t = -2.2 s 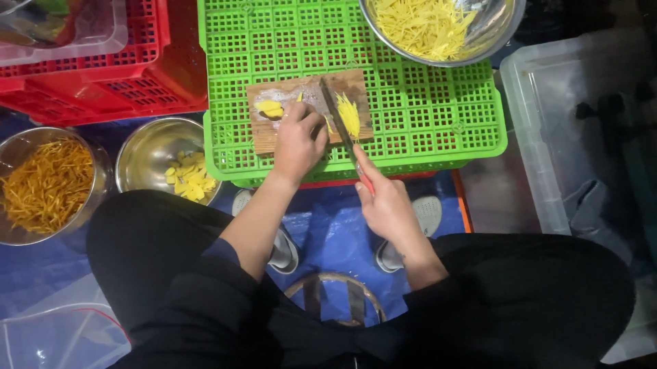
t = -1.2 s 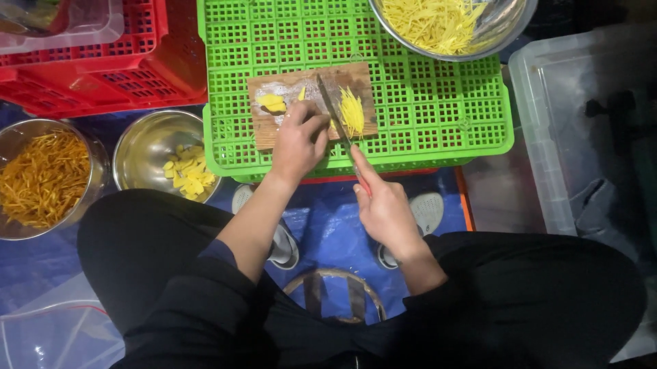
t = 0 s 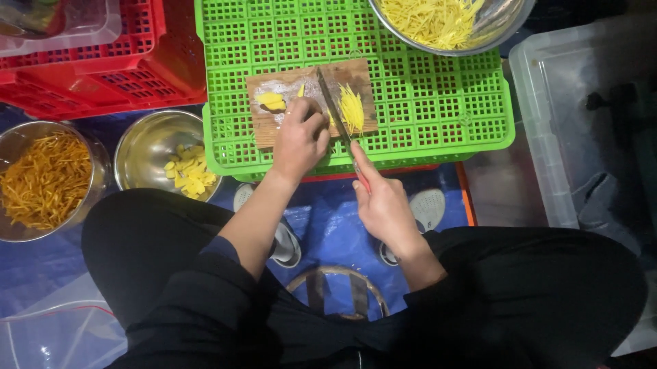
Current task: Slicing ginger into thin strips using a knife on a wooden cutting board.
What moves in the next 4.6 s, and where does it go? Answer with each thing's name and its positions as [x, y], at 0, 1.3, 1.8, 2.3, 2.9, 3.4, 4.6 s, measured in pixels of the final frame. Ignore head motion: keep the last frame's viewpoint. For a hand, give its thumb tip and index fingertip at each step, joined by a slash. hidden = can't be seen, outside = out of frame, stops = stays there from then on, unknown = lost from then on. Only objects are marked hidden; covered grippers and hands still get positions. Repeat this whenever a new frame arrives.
knife with red handle: [342, 127] [342, 132] [348, 127] [351, 126] [348, 129] [343, 137] [347, 141]
stack of yellow ginger slices: [271, 100] [301, 110] [300, 113] [301, 120] [307, 123] [315, 117] [318, 114]
left hand: [324, 125]/[325, 123] [310, 110]/[310, 105] [296, 122]/[303, 89] [300, 137]/[305, 116] [302, 145]/[303, 116] [308, 141]/[305, 109] [323, 135]/[313, 106]

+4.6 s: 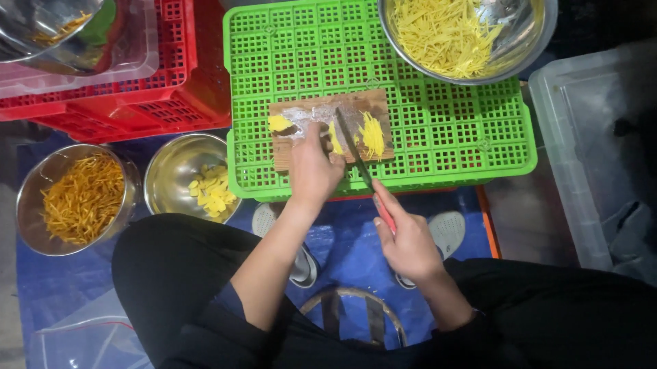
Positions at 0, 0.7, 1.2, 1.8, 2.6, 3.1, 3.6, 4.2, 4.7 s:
knife with red handle: [362, 169] [362, 169] [366, 167] [357, 170] [352, 168] [350, 167] [349, 171] stops
left hand: [339, 161]/[330, 133] [335, 154]/[328, 127] [331, 145]/[330, 127] [333, 147]/[329, 140] [330, 139]/[332, 131] stops
right hand: [379, 222]/[374, 177] [380, 224]/[372, 180] [381, 222]/[374, 176] [371, 225]/[367, 181] [367, 225]/[361, 180] [365, 225]/[360, 182] [368, 226]/[358, 186] [368, 229]/[360, 188] [368, 230]/[362, 190]

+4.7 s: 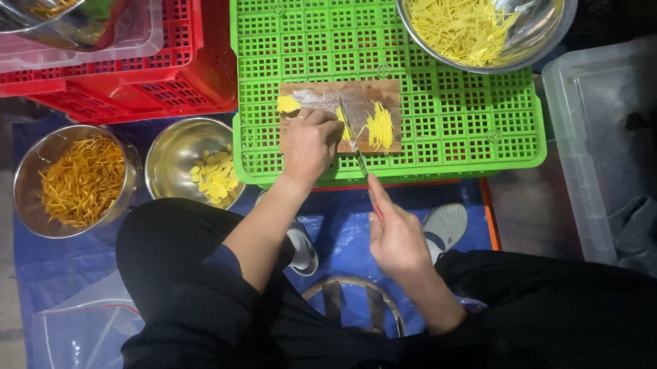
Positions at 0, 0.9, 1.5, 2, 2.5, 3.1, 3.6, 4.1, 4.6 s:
knife with red handle: [360, 160] [359, 155] [364, 153] [368, 146] [358, 144] [363, 151] [359, 149] [369, 149] [364, 151]
right hand: [377, 218]/[372, 177] [377, 211]/[370, 170] [373, 204]/[370, 161] [380, 203]/[374, 159] [371, 198]/[364, 156] [380, 206]/[373, 162] [378, 206]/[368, 164] [383, 201]/[378, 160] [385, 207]/[375, 164]

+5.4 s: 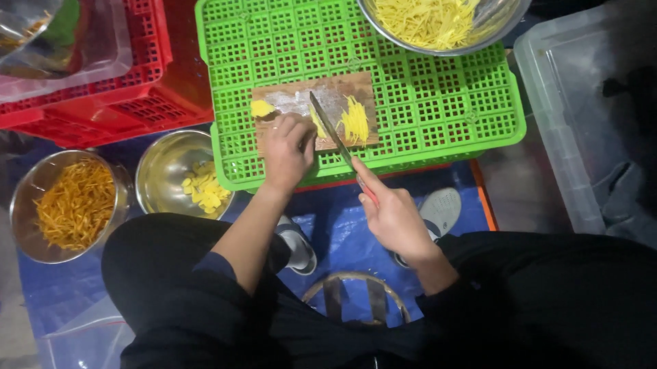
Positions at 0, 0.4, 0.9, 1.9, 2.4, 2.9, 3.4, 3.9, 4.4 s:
left hand: [314, 130]/[316, 132] [315, 129]/[315, 118] [316, 130]/[322, 124] [320, 129]/[323, 123] [318, 131]/[322, 124] [320, 128]/[319, 131] [316, 128]/[319, 130] [315, 128]/[322, 125] [323, 127]/[321, 132]
right hand: [366, 202]/[354, 158] [372, 205]/[361, 161] [367, 203]/[359, 161] [366, 191]/[354, 150] [368, 199]/[357, 155] [363, 195]/[351, 152] [372, 196]/[362, 153] [365, 200]/[354, 157] [365, 188]/[359, 150]

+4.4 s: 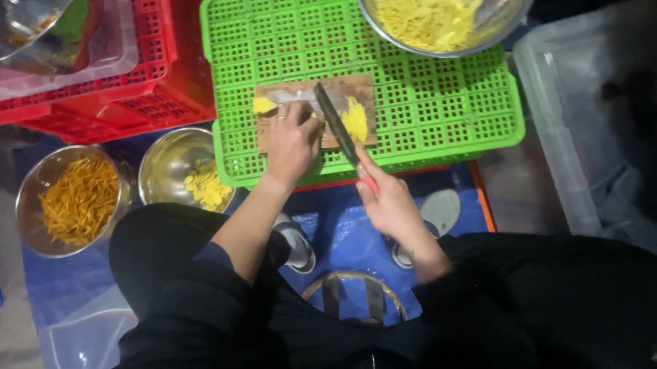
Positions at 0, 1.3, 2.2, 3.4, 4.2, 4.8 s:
knife with red handle: [344, 140] [334, 150] [330, 148] [332, 148] [336, 140] [331, 145]
right hand: [362, 185]/[356, 147] [356, 201]/[345, 158] [354, 199]/[342, 156] [356, 197]/[344, 154] [357, 186]/[345, 144] [356, 194]/[342, 153]

